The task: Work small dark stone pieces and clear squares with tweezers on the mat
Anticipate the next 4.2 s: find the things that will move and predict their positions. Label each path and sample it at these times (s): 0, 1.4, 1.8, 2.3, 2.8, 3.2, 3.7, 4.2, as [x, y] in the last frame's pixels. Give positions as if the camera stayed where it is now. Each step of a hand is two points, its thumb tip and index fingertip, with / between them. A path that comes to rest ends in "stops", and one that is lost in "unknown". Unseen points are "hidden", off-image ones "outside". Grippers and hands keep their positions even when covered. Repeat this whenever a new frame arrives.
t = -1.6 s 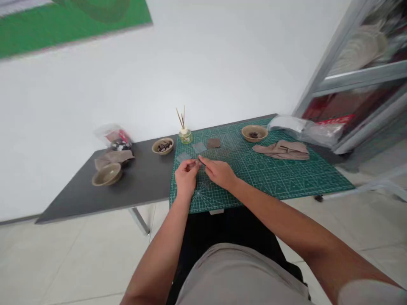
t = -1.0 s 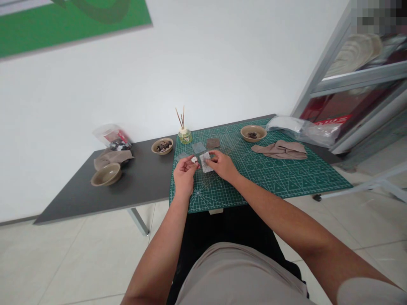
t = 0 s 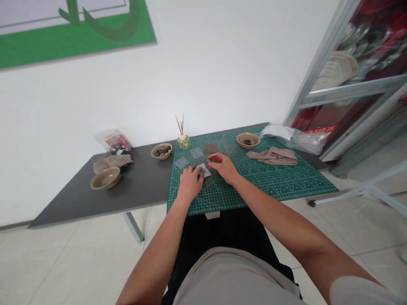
right hand: [208, 163]/[208, 159] [204, 177]/[204, 177] [204, 180]/[205, 180] [204, 180]/[204, 181] [205, 179]/[206, 179] stops

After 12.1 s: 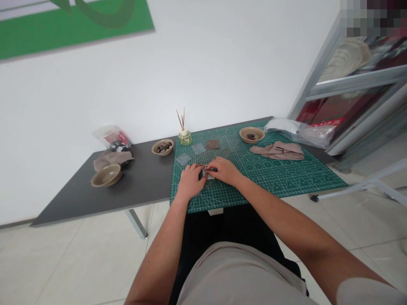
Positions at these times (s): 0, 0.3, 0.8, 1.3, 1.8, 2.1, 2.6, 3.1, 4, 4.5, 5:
small grey sandpaper square: [207, 173] [207, 174] [208, 170] [206, 165] [207, 162] [206, 164] [210, 159] [213, 158] [203, 163] stops
small dark stone piece: hidden hidden [193, 167] [192, 166] [195, 169] [195, 168] [198, 170] [202, 165] hidden hidden [202, 166]
left hand: [205, 175]/[206, 168] [203, 175]/[205, 173] [195, 167]/[196, 167] [195, 167]/[194, 167] [197, 168]/[197, 168] [197, 169]/[198, 168] [199, 169]/[198, 170] [204, 167]/[203, 168] [201, 170]/[203, 173] stops
right hand: [207, 173]/[207, 172] [204, 174]/[203, 168] [204, 180]/[205, 163] [208, 162]/[210, 161] [212, 165]/[212, 164] [211, 165]/[211, 164] [213, 162]/[211, 160] [214, 161]/[210, 157] [208, 172]/[197, 165] [208, 172]/[198, 163] [208, 170]/[198, 161]

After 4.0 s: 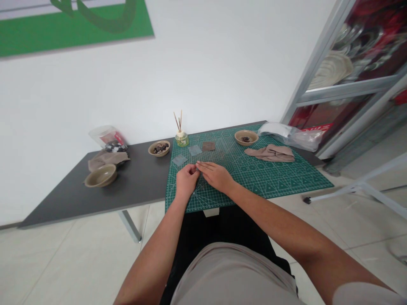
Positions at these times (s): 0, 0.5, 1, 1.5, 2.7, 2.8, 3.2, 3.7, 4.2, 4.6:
right hand: [203, 173]/[193, 166] [203, 173]/[194, 164] [204, 171]/[194, 161] [203, 173]/[192, 164] [203, 174]/[194, 165] [204, 172]/[196, 163] [204, 172]/[196, 162] [204, 172]/[195, 163] [207, 170]/[198, 158] [203, 173]/[194, 166]

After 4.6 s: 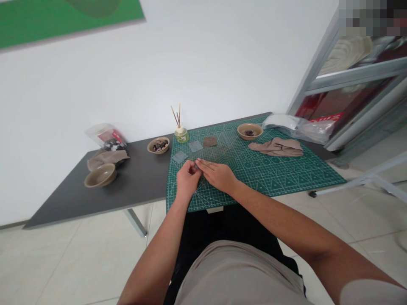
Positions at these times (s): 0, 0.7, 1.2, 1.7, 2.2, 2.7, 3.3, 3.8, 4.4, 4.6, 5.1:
left hand: [199, 169]/[196, 172] [200, 168]/[196, 171] [200, 166]/[195, 169] [200, 168]/[196, 171] [199, 168]/[196, 172] [200, 167]/[197, 170] [199, 167]/[197, 168] [198, 165]/[193, 163] [199, 165]/[195, 160] stops
right hand: [204, 171]/[194, 163] [206, 170]/[196, 159] [208, 167]/[201, 156] [205, 170]/[195, 161] [205, 170]/[195, 161] [206, 169]/[197, 160] [205, 169]/[195, 161] [208, 165]/[199, 157] [204, 161]/[199, 158] [202, 162]/[197, 161] [200, 164]/[201, 164]

